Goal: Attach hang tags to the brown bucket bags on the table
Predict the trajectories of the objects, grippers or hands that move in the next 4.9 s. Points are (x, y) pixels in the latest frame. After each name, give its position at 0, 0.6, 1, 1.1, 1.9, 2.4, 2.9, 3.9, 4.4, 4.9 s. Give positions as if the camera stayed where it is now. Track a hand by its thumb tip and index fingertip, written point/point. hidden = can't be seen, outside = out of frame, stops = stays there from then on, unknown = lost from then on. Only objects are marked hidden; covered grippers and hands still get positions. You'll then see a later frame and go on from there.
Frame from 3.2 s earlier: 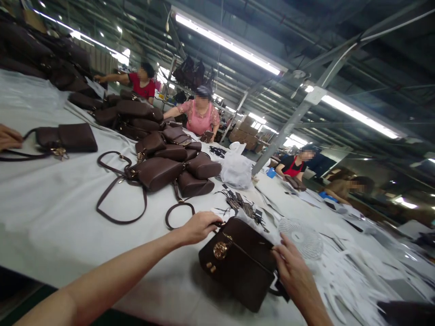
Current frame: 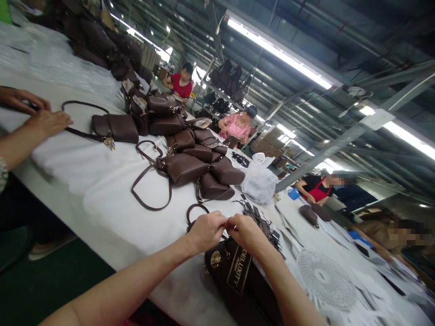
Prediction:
black hang tag with cord: (239, 270) (245, 273) (245, 274) (246, 274) (245, 274) (245, 274) (250, 278) (246, 278) stops
left hand: (222, 226)/(225, 231) (228, 229)/(227, 228) (228, 229)/(225, 227) (228, 230)/(225, 228) (226, 228)/(227, 227) (227, 229)/(227, 228) (229, 227)/(228, 227) stops

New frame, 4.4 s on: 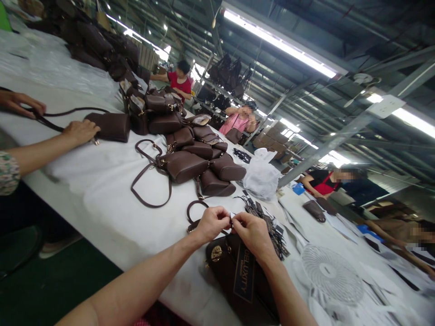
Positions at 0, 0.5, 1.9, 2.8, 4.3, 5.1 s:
brown leather bucket bag: (242, 282) (242, 280) (243, 282) (243, 281) (238, 276) (229, 264)
black hang tag with cord: (245, 273) (242, 273) (243, 271) (245, 270) (230, 218) (229, 206)
left hand: (229, 221)/(229, 222) (230, 221)/(231, 223) (232, 220)/(233, 223) (230, 221)/(231, 219) (220, 216)/(219, 219) (215, 208)/(218, 201)
right hand: (235, 220)/(231, 226) (236, 220)/(235, 226) (237, 220)/(237, 225) (238, 220)/(238, 224) (232, 226)/(225, 220) (231, 210)/(230, 212)

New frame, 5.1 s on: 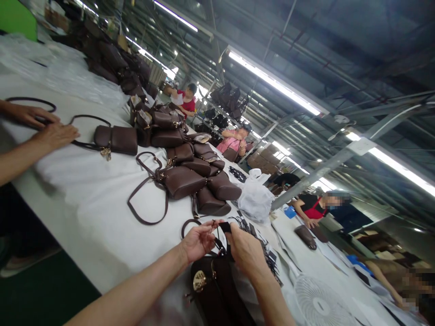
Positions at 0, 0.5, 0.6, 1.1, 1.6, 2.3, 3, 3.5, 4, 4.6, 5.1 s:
brown leather bucket bag: (224, 294) (224, 289) (225, 290) (226, 296) (233, 300) (240, 303) (231, 280) (222, 280) (218, 279) (222, 284) (220, 278)
black hang tag with cord: (225, 227) (220, 233) (219, 232) (214, 233) (180, 268) (172, 254) stops
left hand: (213, 230)/(216, 222) (212, 230)/(217, 222) (213, 233)/(221, 225) (211, 228)/(219, 229) (197, 254)/(194, 258) (257, 215)/(252, 214) (253, 183)/(248, 187) (258, 191)/(249, 191) unknown
right hand: (229, 234)/(227, 235) (224, 237)/(224, 240) (223, 238)/(223, 240) (223, 246)/(221, 242) (230, 263)/(234, 228) (267, 258)/(260, 255) (316, 254)/(308, 256) (281, 260)/(272, 261) (259, 215)/(259, 192) (269, 223)/(267, 225) (261, 226)/(259, 228)

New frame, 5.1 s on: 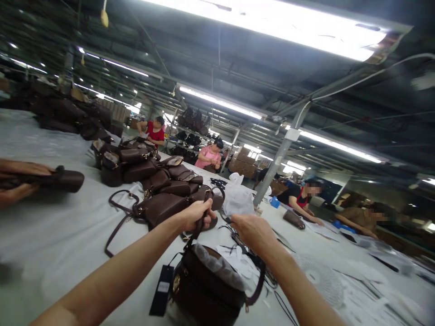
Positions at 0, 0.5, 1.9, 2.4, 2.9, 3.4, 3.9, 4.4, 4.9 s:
brown leather bucket bag: (209, 286) (210, 287) (214, 284) (220, 281) (223, 279) (220, 283) (216, 286) (207, 291) (205, 292)
white paper strip: hidden hidden hidden hidden hidden hidden (295, 318) (234, 256) (224, 236)
left hand: (213, 196)/(211, 208) (210, 194)/(204, 203) (239, 245)/(231, 238) (222, 230)/(210, 231) (224, 232)/(214, 231) (225, 231)/(213, 229) (225, 227)/(215, 228) (224, 230)/(216, 228) (223, 228)/(224, 225)
right hand: (233, 223)/(233, 226) (226, 238)/(225, 242) (234, 226)/(227, 217) (261, 256)/(259, 263) (242, 268)/(238, 271) (264, 299)/(264, 303) (289, 291)/(290, 301) (236, 261)/(234, 255) (225, 240)/(226, 238)

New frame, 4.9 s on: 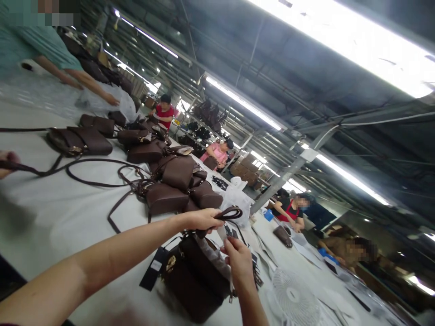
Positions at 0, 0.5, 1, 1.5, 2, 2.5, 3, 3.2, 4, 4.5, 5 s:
brown leather bucket bag: (196, 281) (195, 277) (201, 277) (201, 282) (200, 281) (196, 281) (201, 283) (201, 284) (203, 283) (205, 282) (205, 278)
white paper strip: (222, 235) (224, 258) (225, 233) (228, 236) (232, 238) (210, 255) (228, 236) (227, 236) (227, 237) (230, 236) (228, 232)
left hand: (225, 228)/(225, 225) (220, 237)/(236, 214) unknown
right hand: (224, 240)/(223, 237) (231, 225)/(227, 231) (224, 231)/(225, 234) (227, 247)/(228, 229) (232, 248)/(228, 243) (214, 269)/(207, 250) (227, 232)/(223, 239) (225, 232)/(223, 240) (229, 232)/(231, 236) (231, 231)/(233, 225) (232, 227)/(231, 230)

